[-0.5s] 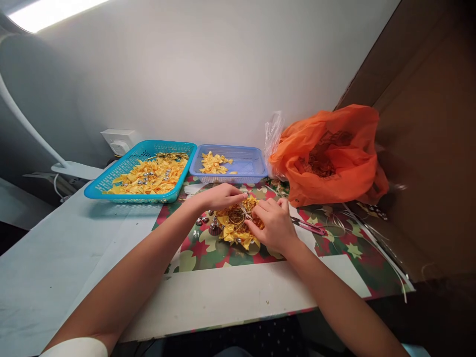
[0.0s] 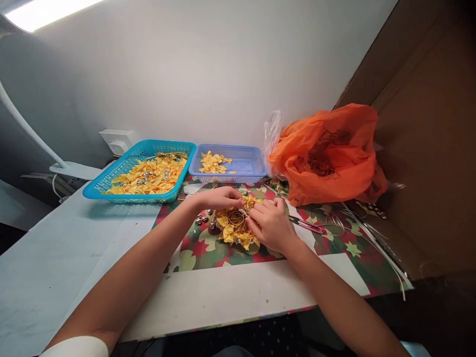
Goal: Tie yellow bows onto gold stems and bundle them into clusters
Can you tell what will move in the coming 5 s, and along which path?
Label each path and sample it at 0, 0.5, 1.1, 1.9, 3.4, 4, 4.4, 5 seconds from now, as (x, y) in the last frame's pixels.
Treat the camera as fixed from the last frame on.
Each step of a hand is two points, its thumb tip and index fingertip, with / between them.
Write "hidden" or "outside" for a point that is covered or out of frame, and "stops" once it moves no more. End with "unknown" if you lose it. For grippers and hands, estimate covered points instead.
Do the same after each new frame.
left hand: (246, 207)/(233, 208) (246, 201)/(231, 207) (244, 205)/(234, 208) (244, 208)/(233, 208) (148, 174)/(144, 170) (179, 169)/(175, 161) (219, 164)/(219, 160) (220, 160)/(218, 159)

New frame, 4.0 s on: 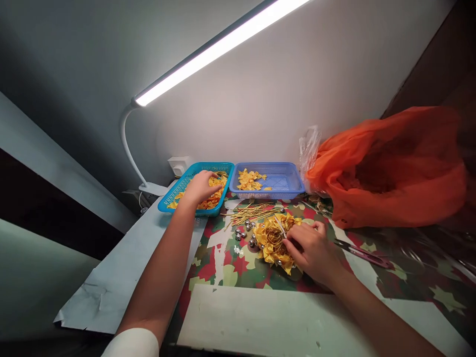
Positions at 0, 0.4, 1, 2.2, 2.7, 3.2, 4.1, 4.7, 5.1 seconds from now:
left hand: (221, 187)/(218, 180) (255, 181)/(254, 176) (255, 177)/(253, 175) unknown

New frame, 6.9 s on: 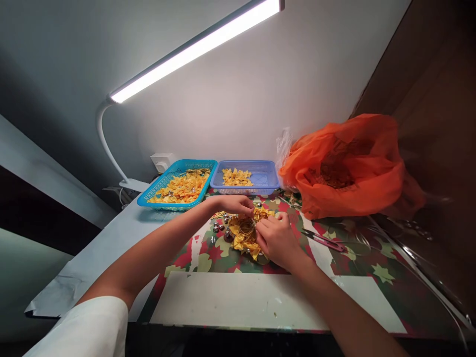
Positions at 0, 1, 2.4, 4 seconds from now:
bundle of yellow bows on gold ties: (248, 233) (250, 230) (271, 221) hidden
left hand: (254, 218)/(245, 217) (230, 207)/(226, 210) (229, 212)/(227, 215) (230, 213)/(229, 214)
right hand: (260, 229)/(261, 236) (265, 217)/(262, 216) (272, 207)/(279, 213) unknown

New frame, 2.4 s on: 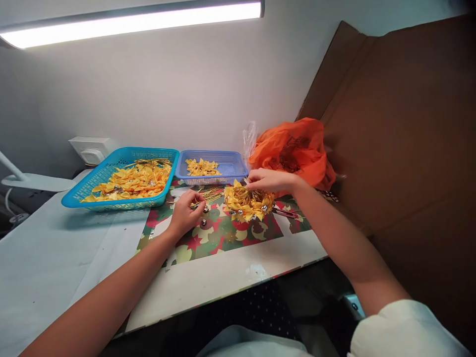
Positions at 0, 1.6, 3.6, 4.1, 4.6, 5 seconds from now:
bundle of yellow bows on gold ties: (248, 201) hidden (247, 216) stops
small clear plastic bag: hidden hidden hidden (338, 166) (460, 130) (338, 160)

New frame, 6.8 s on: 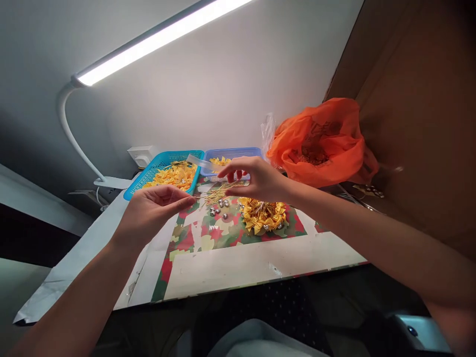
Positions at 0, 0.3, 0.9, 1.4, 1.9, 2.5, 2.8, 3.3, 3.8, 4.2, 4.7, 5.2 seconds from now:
bundle of yellow bows on gold ties: (263, 214) (263, 214) (263, 214) (263, 214) (263, 214) (263, 214) (263, 214) (263, 214) (263, 214) (263, 214) (261, 212) (261, 200)
small clear plastic bag: (205, 193) (197, 193) (202, 198) (208, 211) (216, 230) (193, 252) (196, 253) (202, 258) (198, 254) (206, 236) (205, 233) (208, 231)
left hand: (197, 199)/(189, 202) (193, 196)/(184, 197) (193, 188)/(188, 187) (167, 206)/(180, 197) (190, 230)/(191, 217) (176, 237)/(179, 229) (167, 238)/(161, 212) (196, 293)/(223, 226) (204, 277)/(225, 236) (200, 252)/(209, 224) (208, 249)/(216, 220) (212, 242)/(217, 216)
right hand: (223, 194)/(220, 183) (219, 195)/(225, 195) (219, 224)/(191, 203) (235, 205)/(211, 177) (234, 246)/(207, 220) (193, 271)/(180, 250) (188, 281)/(172, 256) (193, 287)/(177, 252) (191, 278)/(177, 259) (245, 209)/(234, 213) (262, 203)/(262, 206) (266, 187)/(267, 192)

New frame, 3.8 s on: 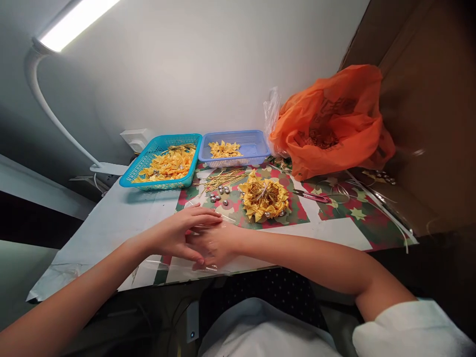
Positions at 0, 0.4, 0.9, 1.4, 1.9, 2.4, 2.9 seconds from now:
bundle of yellow bows on gold ties: (265, 197) (265, 197) (262, 199) (261, 187) (249, 214) (253, 210) (264, 181)
small clear plastic bag: (197, 241) (205, 224) (204, 221) (208, 219) (206, 219) (209, 217) (186, 207)
left hand: (204, 263)/(224, 223) (199, 239)/(208, 211) (207, 236)/(215, 208) (212, 229)/(216, 203) (216, 230)/(222, 206) (215, 227)/(221, 205) (195, 207)/(192, 185)
right hand: (192, 263)/(177, 245) (245, 197)/(233, 201) (264, 190)/(264, 193) (268, 172)/(269, 178) (253, 197)/(257, 202) (257, 191)/(261, 196) (266, 169)/(266, 173)

